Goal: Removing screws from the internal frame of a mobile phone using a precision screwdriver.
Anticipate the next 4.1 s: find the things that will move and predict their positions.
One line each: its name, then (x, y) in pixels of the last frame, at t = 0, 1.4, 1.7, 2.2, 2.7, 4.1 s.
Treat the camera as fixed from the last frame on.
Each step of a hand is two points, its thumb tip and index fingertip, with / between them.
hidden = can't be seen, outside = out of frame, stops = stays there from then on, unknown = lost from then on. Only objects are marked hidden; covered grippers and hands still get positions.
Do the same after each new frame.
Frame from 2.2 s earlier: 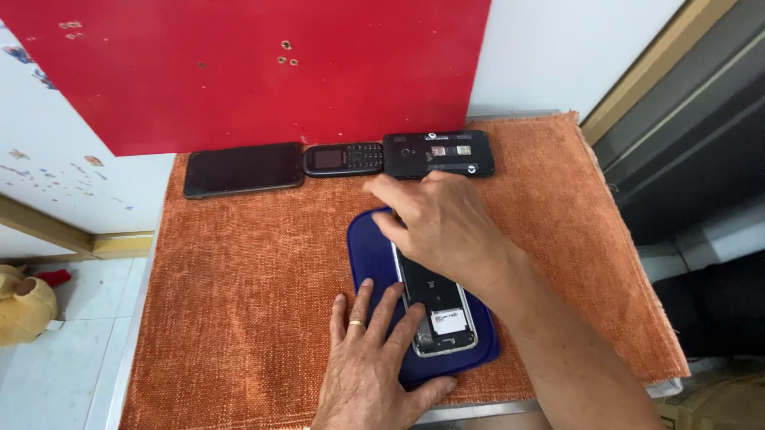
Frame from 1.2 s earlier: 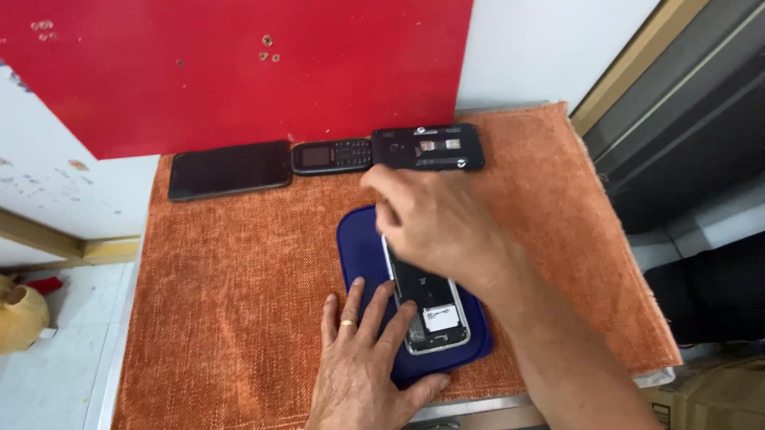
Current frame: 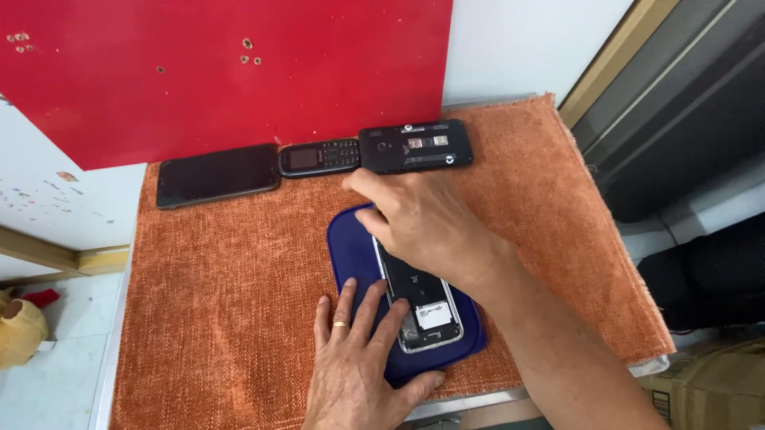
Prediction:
left hand: (442, 375)/(405, 302) (442, 376)/(405, 293) (444, 376)/(401, 291) (441, 383)/(397, 282) (449, 379)/(401, 291) (446, 377)/(401, 291)
right hand: (362, 208)/(348, 186) (367, 222)/(315, 189) (372, 220)/(328, 176) (370, 216)/(340, 163) (370, 218)/(321, 180) (374, 211)/(330, 175)

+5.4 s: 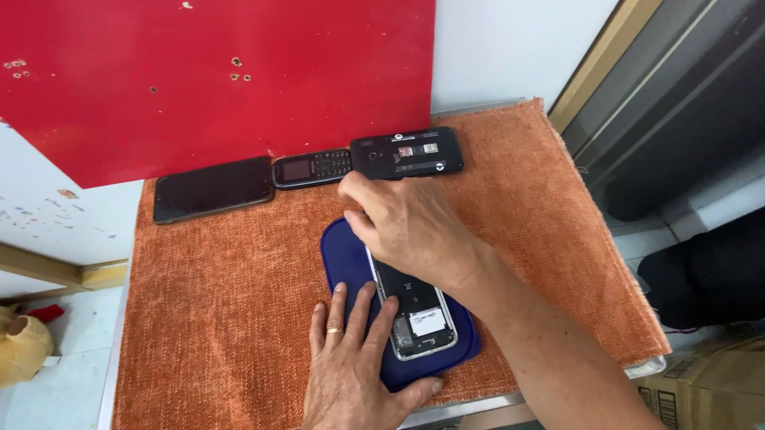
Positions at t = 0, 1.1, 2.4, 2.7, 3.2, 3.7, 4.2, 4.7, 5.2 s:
right hand: (353, 205)/(356, 203) (351, 221)/(327, 199) (361, 226)/(313, 196) (349, 221)/(324, 180) (359, 222)/(318, 177) (352, 228)/(319, 197) (349, 221)/(329, 192) (333, 225)/(335, 192) (357, 210)/(327, 186)

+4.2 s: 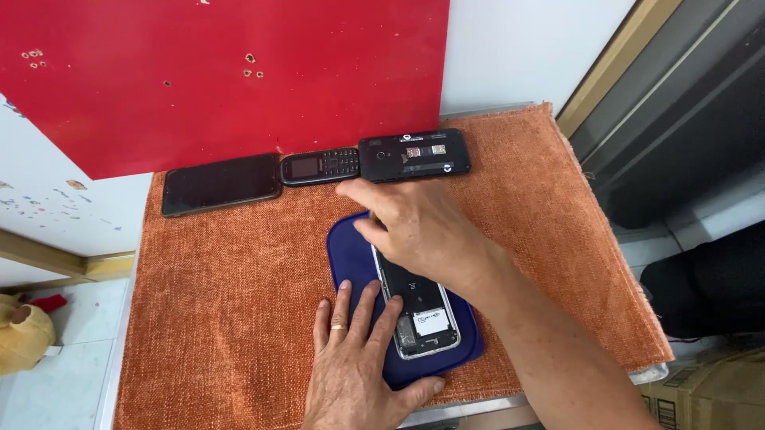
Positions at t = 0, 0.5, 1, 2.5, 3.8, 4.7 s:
right hand: (358, 218)/(339, 188) (341, 221)/(345, 188) (366, 207)/(337, 182) (352, 226)/(326, 190) (363, 225)/(320, 194) (363, 227)/(322, 195)

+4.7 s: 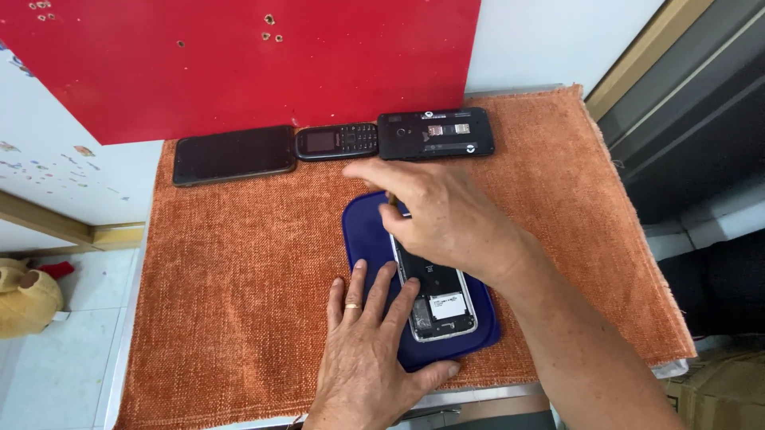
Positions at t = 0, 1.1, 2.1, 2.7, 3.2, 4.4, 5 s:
right hand: (385, 204)/(344, 168) (372, 199)/(354, 153) (383, 194)/(364, 162) (388, 196)/(349, 159) (390, 209)/(336, 175) (386, 198)/(354, 171) (398, 189)/(374, 171)

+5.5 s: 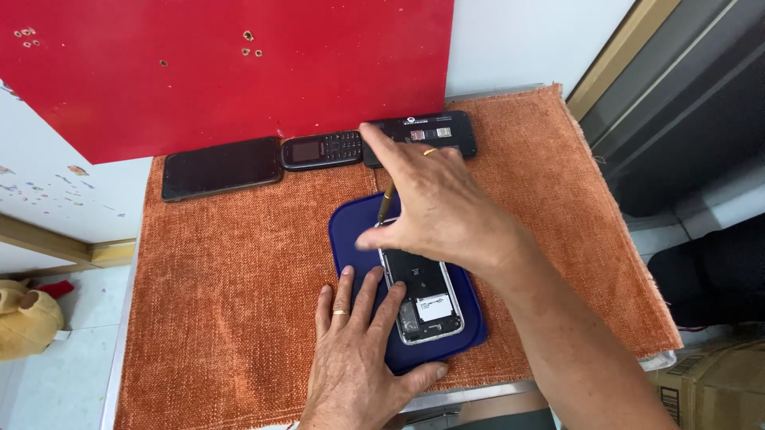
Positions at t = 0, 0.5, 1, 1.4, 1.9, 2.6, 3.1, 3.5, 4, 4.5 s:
small gold precision screwdriver: (386, 203) (376, 207) (377, 205) (377, 204) (377, 203) (368, 203) (369, 204) (373, 201) (377, 198) (371, 203)
right hand: (360, 255)/(365, 123) (367, 207)/(323, 171) (357, 187)/(388, 200) (355, 203)/(364, 183) (361, 209)/(339, 158) (355, 209)/(330, 172) (359, 209)/(338, 178) (355, 205)/(343, 158) (359, 207)/(348, 168) (366, 211)/(325, 165)

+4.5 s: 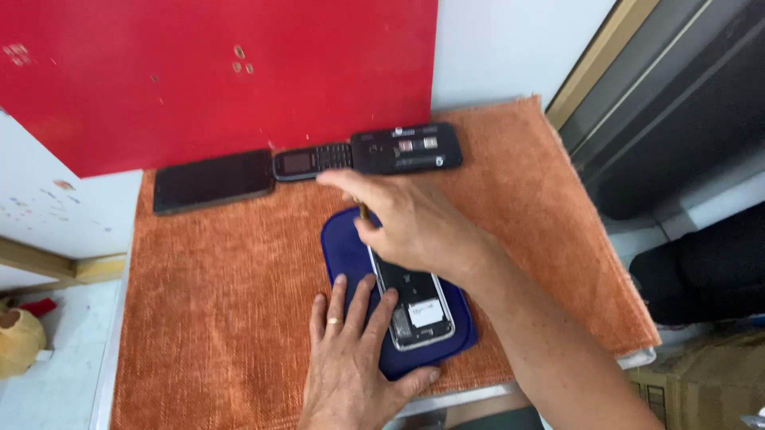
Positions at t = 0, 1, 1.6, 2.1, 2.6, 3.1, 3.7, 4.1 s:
right hand: (359, 220)/(318, 176) (350, 217)/(321, 178) (354, 207)/(330, 169) (360, 206)/(329, 188) (361, 211)/(328, 192) (346, 205)/(340, 185) (353, 232)/(331, 157) (358, 211)/(321, 182)

